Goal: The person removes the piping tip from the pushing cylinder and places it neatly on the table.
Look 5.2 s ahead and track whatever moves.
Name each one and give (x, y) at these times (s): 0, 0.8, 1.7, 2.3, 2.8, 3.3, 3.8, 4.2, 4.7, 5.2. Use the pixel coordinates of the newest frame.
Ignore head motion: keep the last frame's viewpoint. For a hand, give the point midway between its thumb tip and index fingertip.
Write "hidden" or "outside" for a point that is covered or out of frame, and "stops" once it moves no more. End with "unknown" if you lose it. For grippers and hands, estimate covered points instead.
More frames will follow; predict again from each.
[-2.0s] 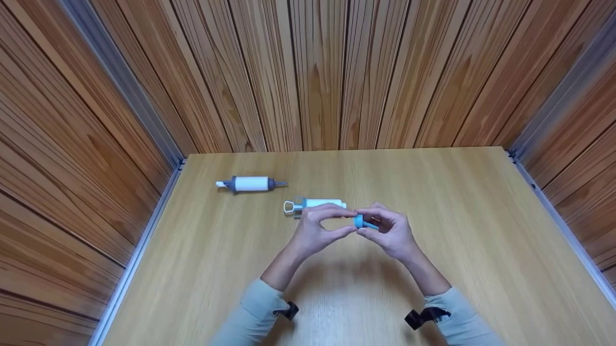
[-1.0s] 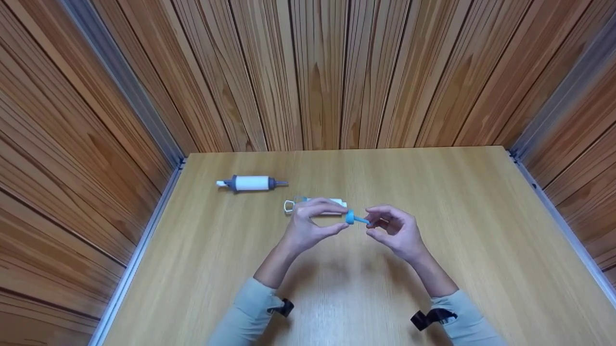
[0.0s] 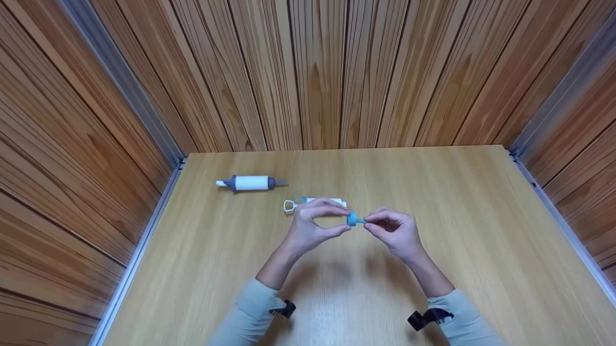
light blue piping tip: (360, 221) (347, 221) (344, 217) (350, 220) (352, 223) (354, 220) (354, 220) (354, 218) stops
light blue coupler ring: (351, 219) (354, 220) (350, 216) (358, 218) (360, 220) (363, 218) (364, 217) (365, 217) (372, 217) (387, 215)
right hand: (370, 224) (364, 224) (369, 222) (367, 221) (366, 221) (371, 219) (370, 218) (372, 218) (378, 218) (394, 216)

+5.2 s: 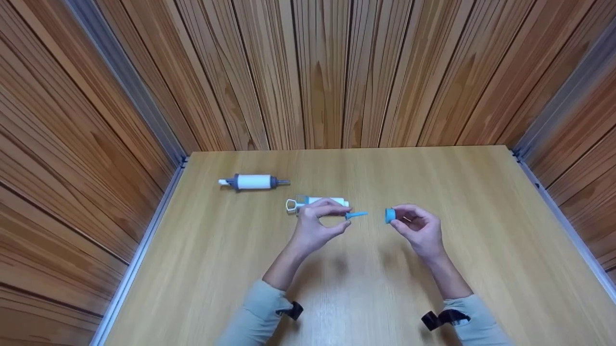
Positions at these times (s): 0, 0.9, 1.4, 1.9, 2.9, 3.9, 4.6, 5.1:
light blue piping tip: (356, 214) (381, 214) (389, 210) (391, 198) (389, 198) (393, 208) (389, 207) (387, 208)
light blue coupler ring: (390, 215) (424, 216) (433, 212) (439, 202) (438, 194) (429, 201) (430, 206) (429, 209)
left hand: (356, 217) (382, 216) (389, 211) (391, 199) (390, 199) (392, 209) (388, 208) (387, 209)
right hand: (396, 217) (431, 218) (439, 215) (446, 204) (445, 197) (437, 203) (436, 206) (433, 208)

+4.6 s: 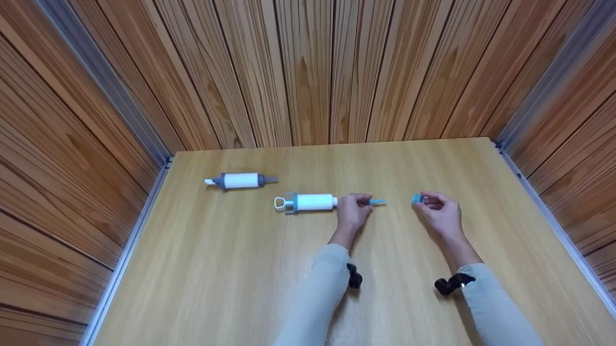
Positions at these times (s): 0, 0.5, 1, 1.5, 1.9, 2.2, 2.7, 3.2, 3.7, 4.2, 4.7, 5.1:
left hand: (377, 203) (375, 204) (374, 203) (376, 202) (377, 202) (378, 202) (379, 192) (367, 180) (349, 174) (333, 171) (313, 170) (298, 172)
right hand: (423, 199) (420, 201) (421, 198) (423, 198) (422, 199) (422, 199) (420, 200) (421, 199) (423, 198) (421, 196) (408, 191) (394, 189)

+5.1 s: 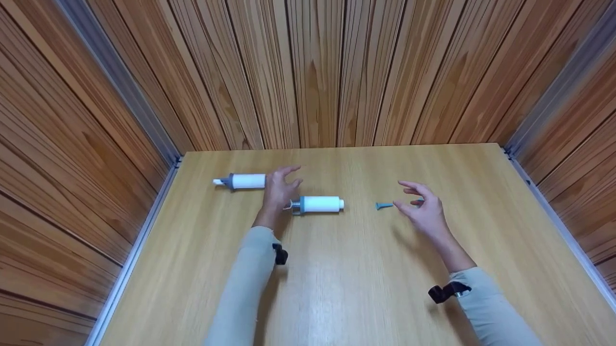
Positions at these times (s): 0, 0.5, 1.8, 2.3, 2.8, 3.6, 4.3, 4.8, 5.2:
white and gray icing syringe: (248, 181) (248, 181) (249, 183) (245, 195) (245, 198) (247, 194) (249, 191) (258, 192) (271, 193)
left hand: (305, 174) (283, 178) (265, 187) (263, 193) (263, 197) (265, 192) (268, 189) (277, 191) (290, 193)
right hand: (401, 192) (389, 195) (374, 203) (371, 203) (369, 203) (371, 200) (366, 203) stops

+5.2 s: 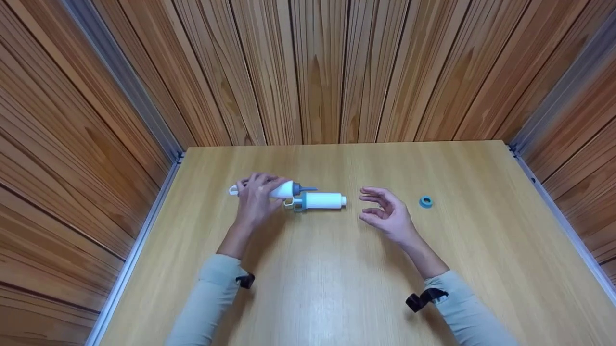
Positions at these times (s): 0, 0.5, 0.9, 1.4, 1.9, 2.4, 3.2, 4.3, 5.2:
white and gray icing syringe: (272, 189) (288, 195) (301, 198) (312, 199) (323, 202) (328, 205) (334, 213) (337, 219) (338, 222)
left hand: (291, 189) (306, 195) (318, 198) (329, 199) (341, 203) (346, 206) (344, 216) (348, 223) (349, 224)
right hand: (368, 203) (365, 205) (363, 207) (360, 205) (355, 208) (358, 210) (365, 215) (368, 220) (370, 219)

